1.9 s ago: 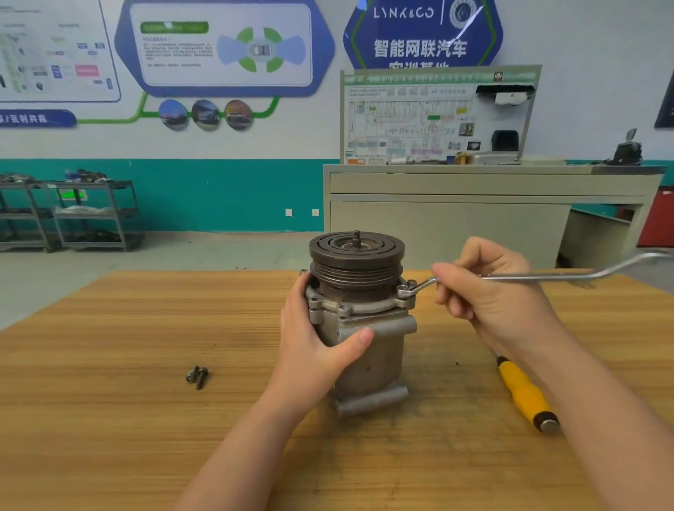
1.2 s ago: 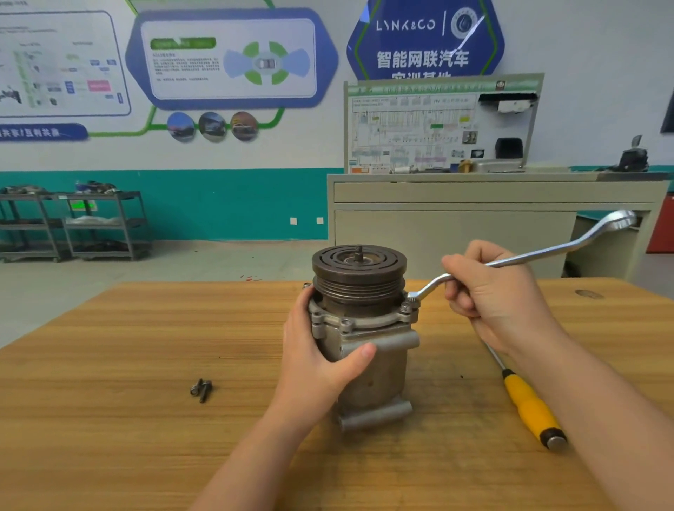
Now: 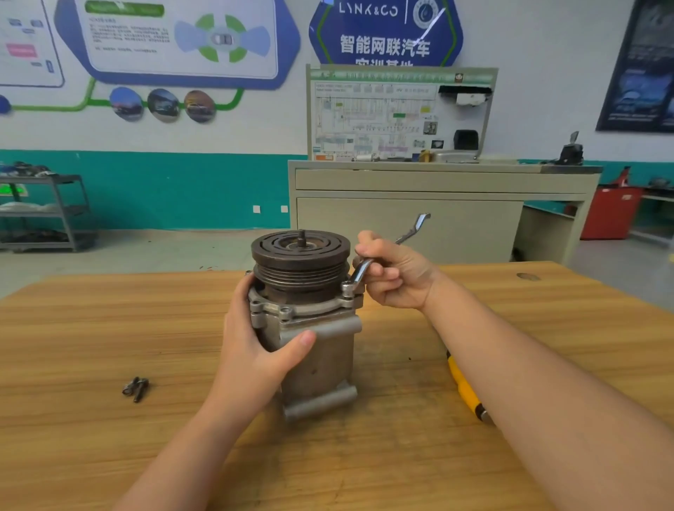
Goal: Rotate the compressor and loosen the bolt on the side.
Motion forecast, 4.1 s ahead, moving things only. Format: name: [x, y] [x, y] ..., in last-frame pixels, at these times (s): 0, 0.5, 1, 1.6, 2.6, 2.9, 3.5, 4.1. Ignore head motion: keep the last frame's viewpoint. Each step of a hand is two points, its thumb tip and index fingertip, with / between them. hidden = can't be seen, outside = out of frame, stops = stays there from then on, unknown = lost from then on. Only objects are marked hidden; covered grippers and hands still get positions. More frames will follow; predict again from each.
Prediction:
silver offset ring wrench: [388, 249] [459, 260] [460, 284] [461, 255] [457, 254] [475, 267] [378, 318] [464, 261]
right hand: [358, 245]/[381, 252] [368, 248]/[398, 277] [375, 269]/[412, 280] [386, 246]/[415, 270] [407, 222]/[424, 242] [382, 246]/[401, 275] [344, 281]/[370, 300] [402, 228]/[430, 261]

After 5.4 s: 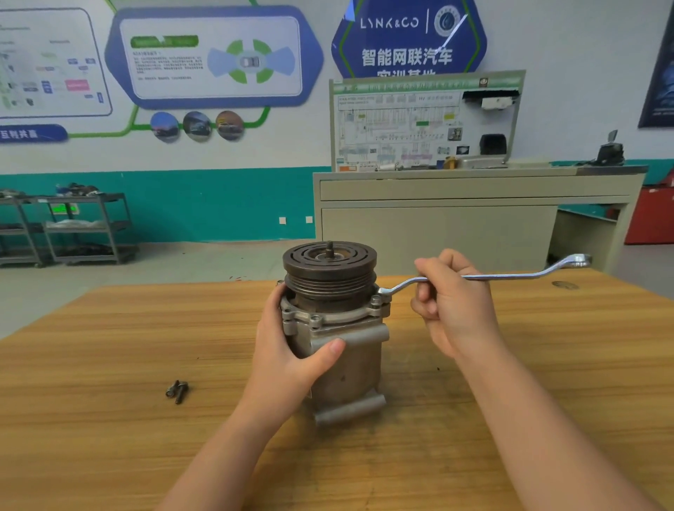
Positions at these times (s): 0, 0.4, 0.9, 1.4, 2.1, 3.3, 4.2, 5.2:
silver offset ring wrench: [484, 277] [434, 340] [451, 276] [501, 274] [458, 330] [513, 270] [440, 275] [445, 327]
left hand: [347, 347]/[297, 276] [349, 344]/[294, 275] [350, 346]/[295, 275] [349, 346]/[295, 277] [349, 344]/[295, 275] [372, 288]/[333, 225] [330, 312]/[278, 272] [327, 309]/[287, 273]
right hand: [413, 262]/[441, 284] [376, 275]/[402, 308] [405, 261]/[426, 280] [426, 251]/[431, 290] [385, 265]/[419, 309] [439, 229]/[452, 274] [402, 253]/[412, 276] [376, 265]/[407, 309]

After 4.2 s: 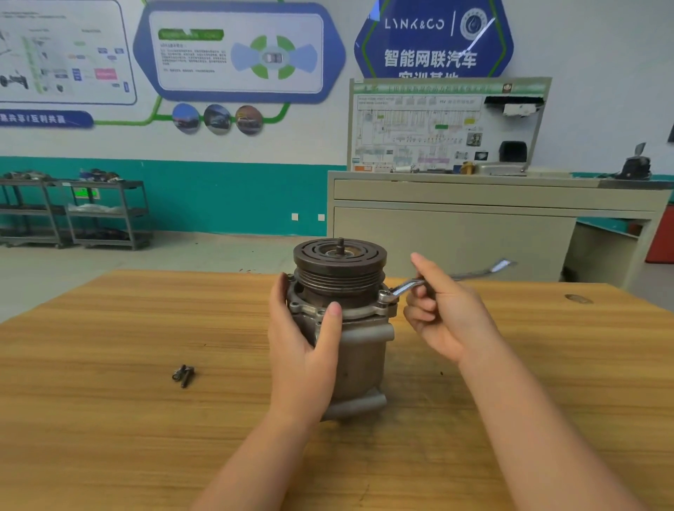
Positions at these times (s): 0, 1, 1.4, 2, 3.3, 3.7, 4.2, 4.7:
silver offset ring wrench: [450, 279] [451, 330] [504, 306] [517, 274] [500, 281] [503, 302] [503, 321] [493, 289]
right hand: [413, 255]/[421, 278] [386, 264]/[414, 309] [463, 249]/[423, 294] [450, 236]/[452, 277] [443, 243]/[430, 277] [420, 251]/[421, 299] [459, 255]/[420, 298] [471, 240]/[437, 268]

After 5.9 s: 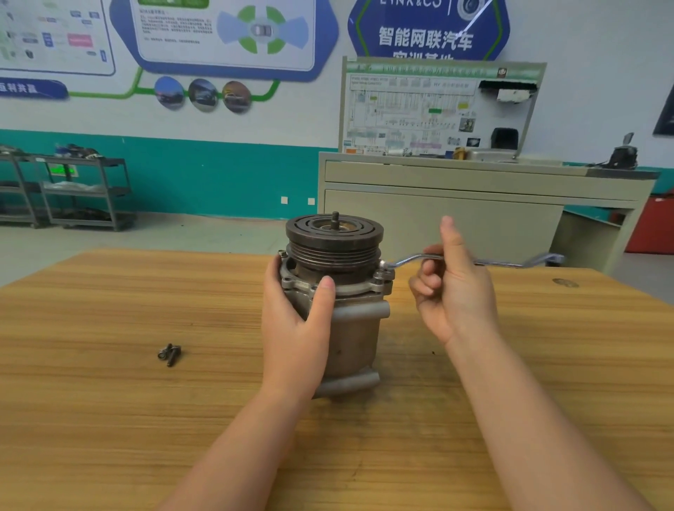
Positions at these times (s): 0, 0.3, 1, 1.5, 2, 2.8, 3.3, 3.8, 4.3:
silver offset ring wrench: [476, 262] [505, 258] [497, 259] [445, 261] [456, 265] [459, 277] [465, 281] [491, 278] [447, 299]
dark steel bolt: [379, 276] [379, 276] [380, 271] [347, 273] stops
left hand: [329, 281]/[286, 243] [329, 280]/[287, 245] [330, 280]/[291, 245] [292, 270]/[260, 236] [354, 286]/[350, 275] [366, 278]/[347, 276] [353, 276]/[355, 271] stops
right hand: [445, 219]/[434, 249] [447, 211]/[430, 257] [423, 223]/[430, 261] [400, 221]/[389, 254] [396, 229]/[390, 257] [422, 228]/[413, 252] [429, 235]/[421, 259] [422, 224]/[416, 274] [386, 231]/[411, 282]

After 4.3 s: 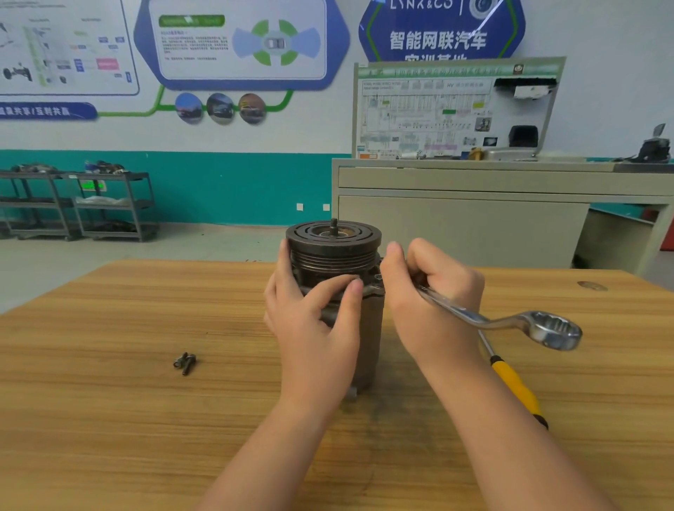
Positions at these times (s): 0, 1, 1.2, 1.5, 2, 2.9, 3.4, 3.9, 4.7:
silver offset ring wrench: [455, 309] [493, 280] [493, 279] [493, 279] [493, 280] [504, 292] [497, 290] [504, 271] [511, 292]
dark steel bolt: [356, 281] [358, 281] [356, 281] [360, 281] [361, 267] [235, 326] [167, 358] stops
left hand: [361, 283]/[363, 279] [367, 283]/[365, 283] [366, 283]/[356, 288] [378, 281]/[347, 288] [371, 270]/[367, 271] [179, 309]/[155, 320] [363, 321]/[287, 242] [347, 324]/[300, 247] [367, 329]/[294, 261]
right hand: [391, 240]/[417, 292] [428, 242]/[425, 265] [428, 242]/[423, 264] [428, 243]/[424, 264] [427, 244]/[424, 265] [470, 235]/[429, 271] [425, 235]/[410, 286] [428, 219]/[430, 276] [408, 238]/[437, 295]

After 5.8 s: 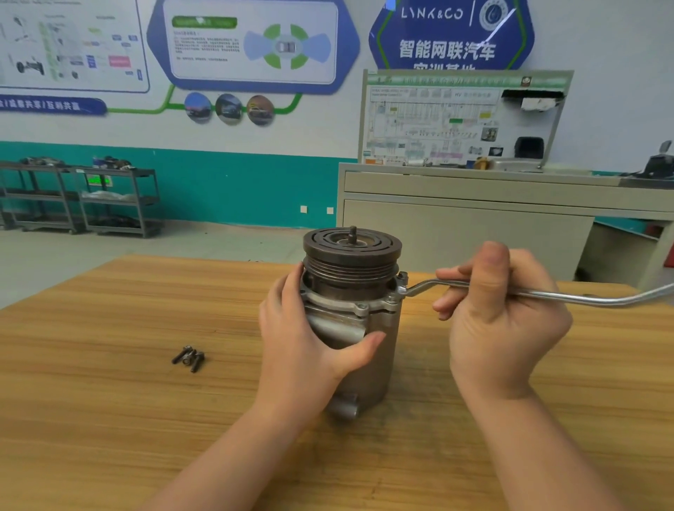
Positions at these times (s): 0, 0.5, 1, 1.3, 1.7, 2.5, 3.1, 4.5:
silver offset ring wrench: [542, 295] [487, 364] [523, 315] [438, 278] [517, 257] [489, 315] [462, 273] [531, 260]
left hand: [382, 338]/[306, 258] [393, 315]/[393, 292] [379, 324]/[344, 245] [384, 332]/[311, 247] stops
right hand: [510, 241]/[464, 274] [417, 273]/[397, 297] [486, 284]/[459, 289] [440, 264]/[428, 269] [493, 239]/[468, 249] [433, 280]/[410, 281] [468, 256]/[451, 264] [499, 238]/[480, 250]

